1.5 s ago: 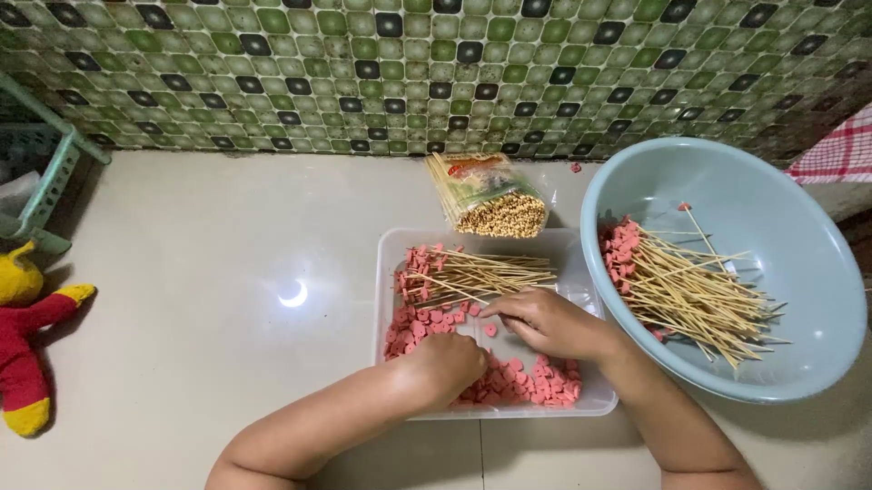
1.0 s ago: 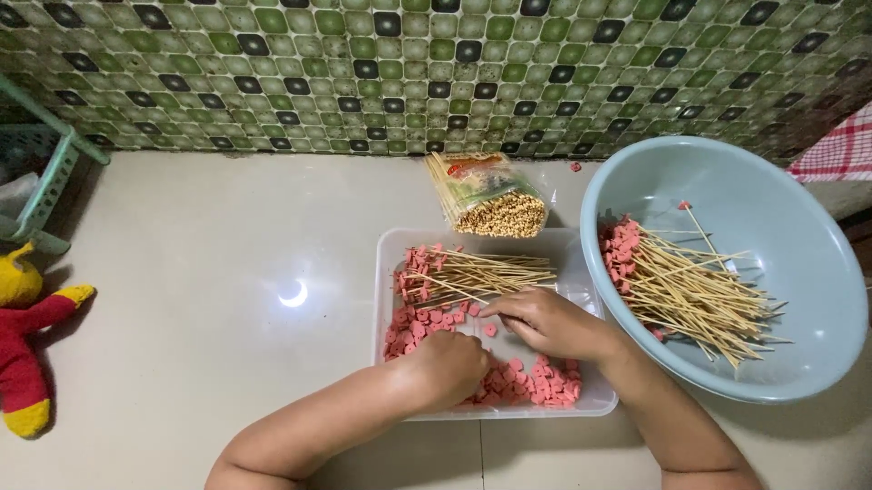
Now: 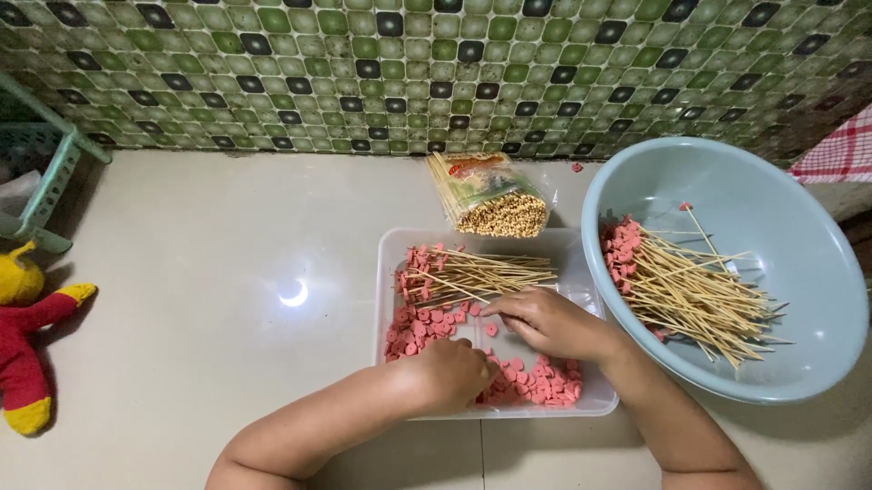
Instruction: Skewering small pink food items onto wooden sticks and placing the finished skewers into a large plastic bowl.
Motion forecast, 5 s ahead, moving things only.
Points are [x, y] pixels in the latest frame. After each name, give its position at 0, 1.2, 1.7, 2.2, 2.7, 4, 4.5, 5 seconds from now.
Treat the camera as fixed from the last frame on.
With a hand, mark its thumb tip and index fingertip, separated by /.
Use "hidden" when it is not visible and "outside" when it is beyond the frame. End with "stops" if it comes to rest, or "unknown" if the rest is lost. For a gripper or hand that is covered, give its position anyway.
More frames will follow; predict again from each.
wooden skewer: [482, 304] [484, 304] [483, 303] [483, 303] [495, 279] [497, 256] stops
left hand: [469, 389]/[477, 373] [459, 396]/[476, 392] [465, 391]/[480, 392] [447, 382]/[488, 381] [467, 355]/[484, 351] [427, 205]/[424, 191] [442, 216]/[427, 195] [426, 207]/[425, 193]
right hand: [511, 325]/[486, 314] [511, 326]/[485, 316] [511, 325]/[484, 317] [511, 324]/[485, 316] [517, 294]/[488, 267] [522, 277]/[497, 252] stops

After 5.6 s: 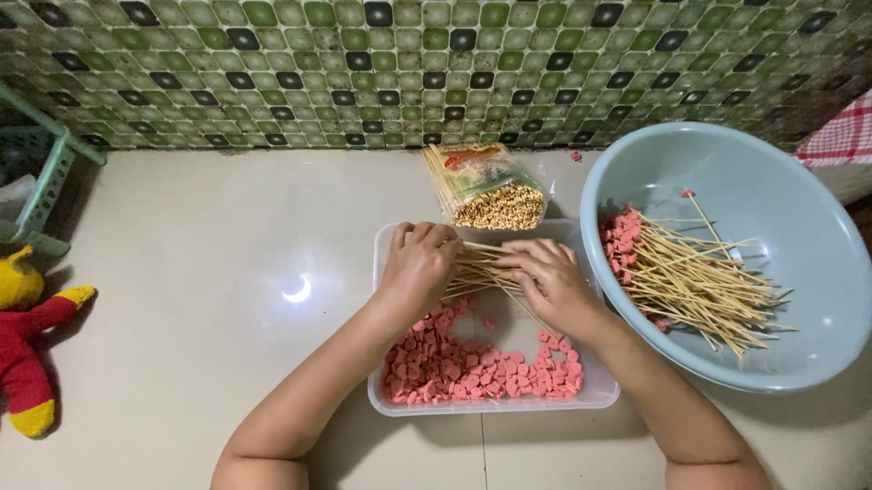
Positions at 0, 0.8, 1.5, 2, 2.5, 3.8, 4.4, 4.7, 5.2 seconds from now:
wooden skewer: hidden hidden hidden hidden [500, 277] [513, 277] [517, 267] stops
left hand: [454, 267]/[457, 249] [458, 272]/[472, 236] [453, 262]/[469, 234] [459, 264]/[471, 236] [480, 284]/[499, 268] [450, 377]/[463, 351] [444, 383]/[449, 358] [446, 395]/[456, 371] [447, 383]/[465, 392]
right hand: [518, 275]/[499, 267] [526, 265]/[515, 232] [522, 270]/[511, 231] [521, 269]/[509, 236] [515, 320]/[494, 307] [506, 288]/[494, 283] stops

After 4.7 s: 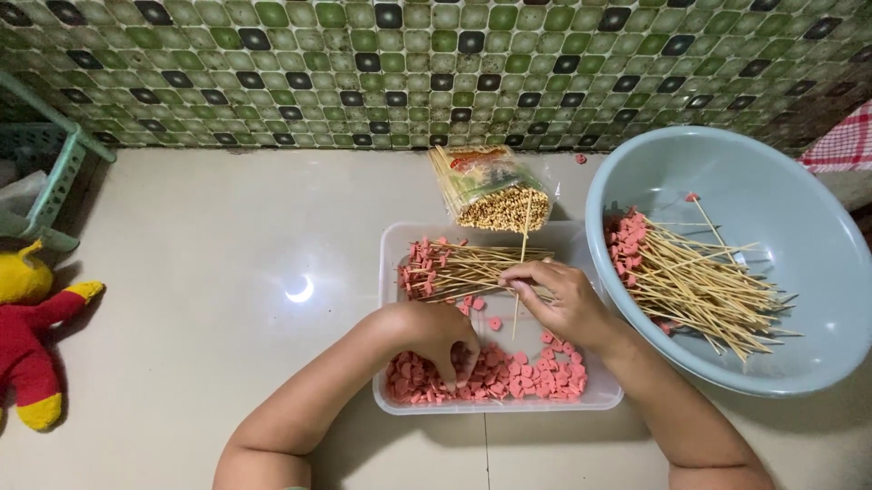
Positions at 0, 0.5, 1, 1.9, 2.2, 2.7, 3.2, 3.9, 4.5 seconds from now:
left hand: [450, 394]/[460, 371] [451, 382]/[469, 391] [448, 400]/[463, 394] [451, 384]/[462, 365] [442, 385]/[459, 364] [463, 377]/[463, 371] [452, 391]/[461, 377] [448, 388]/[473, 376] [458, 376]/[470, 380]

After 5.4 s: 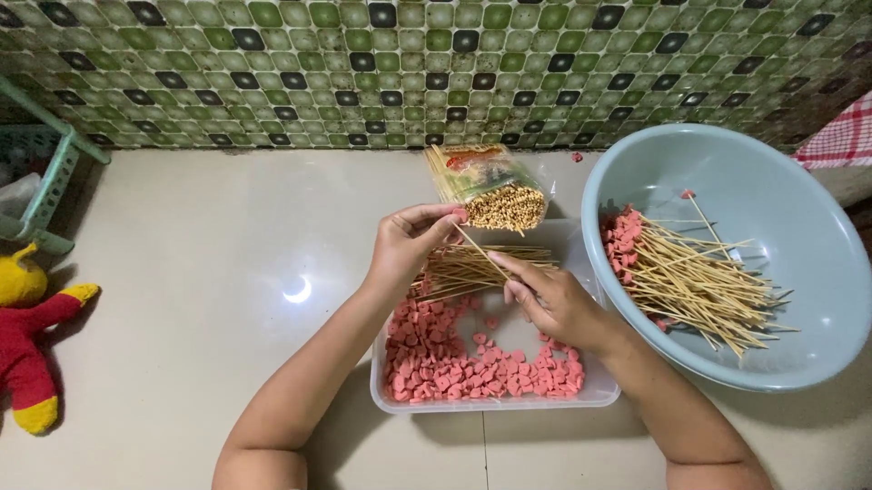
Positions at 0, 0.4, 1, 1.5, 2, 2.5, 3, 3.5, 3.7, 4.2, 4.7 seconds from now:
wooden skewer: [504, 272] [507, 267] [511, 269] [520, 260] [523, 261] [502, 268] hidden hidden hidden hidden hidden
wooden skewer: hidden hidden hidden hidden hidden hidden hidden hidden hidden [545, 246] [541, 271]
left hand: [455, 219]/[453, 208] [455, 216]/[455, 205] [459, 222]/[459, 207] [459, 224]/[466, 221] [461, 229]/[462, 225] [489, 262]/[484, 251] [469, 271]/[467, 259] [470, 265]/[476, 241] stops
right hand: [517, 283]/[491, 254] [518, 280]/[496, 247] [522, 281]/[498, 248] [525, 266]/[513, 253] [523, 267]/[512, 258] [517, 281]/[501, 274] [510, 280]/[495, 256] [537, 260]/[520, 242] [520, 269]/[514, 223] [558, 243]/[535, 249] [552, 248]/[522, 282]

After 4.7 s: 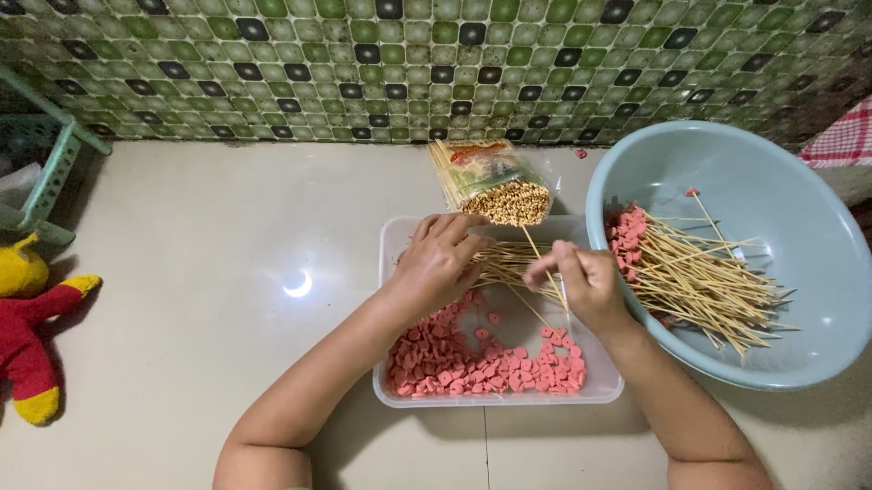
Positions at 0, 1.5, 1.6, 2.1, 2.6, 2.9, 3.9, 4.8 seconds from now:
wooden skewer: [545, 268] [497, 275] [496, 272] [505, 274] [505, 273] [505, 274] [510, 266] [515, 256]
left hand: [478, 263]/[483, 243] [481, 271]/[478, 268] [475, 267]/[474, 263] [452, 368]/[446, 354] [460, 344]/[453, 351] [466, 367]/[454, 359] [491, 266]/[487, 259] [455, 207]/[456, 199]
right hand: [557, 245]/[526, 279] [515, 291]/[502, 281] [516, 281]/[505, 277] [512, 273]/[504, 273] [511, 274]/[502, 272] [511, 275]/[502, 274] [516, 274]/[501, 280] [524, 268]/[508, 273]

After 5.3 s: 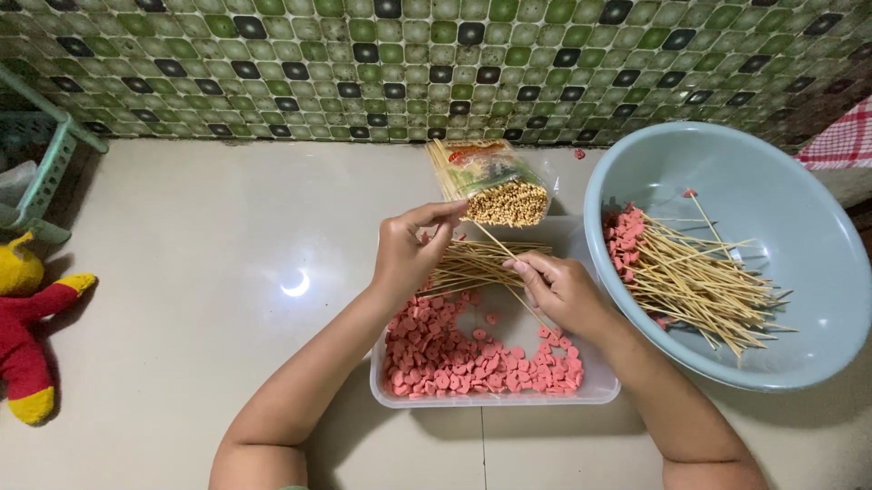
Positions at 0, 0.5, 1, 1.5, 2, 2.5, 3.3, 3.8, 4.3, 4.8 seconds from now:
wooden skewer: [514, 256] [500, 268] hidden hidden hidden hidden hidden hidden hidden hidden
wooden skewer: hidden hidden hidden hidden hidden [517, 265] [483, 256] [505, 281] [502, 283] [494, 287]
left hand: [454, 219]/[465, 204] [463, 257]/[473, 266] [460, 262]/[469, 249] [462, 267]/[468, 249] [465, 268]/[470, 250] [490, 281]/[500, 277] [474, 276]/[456, 291] [462, 288]/[460, 296] [495, 303]/[484, 308] [448, 388]/[479, 353]
right hand: [521, 267]/[505, 276] [513, 279]/[503, 284] [531, 255]/[511, 237] [524, 266]/[512, 230] [541, 249]/[522, 229] [537, 288]/[512, 294] [556, 274]/[532, 279] [556, 283]/[540, 276] [516, 281]/[505, 279] [508, 291]/[493, 293]

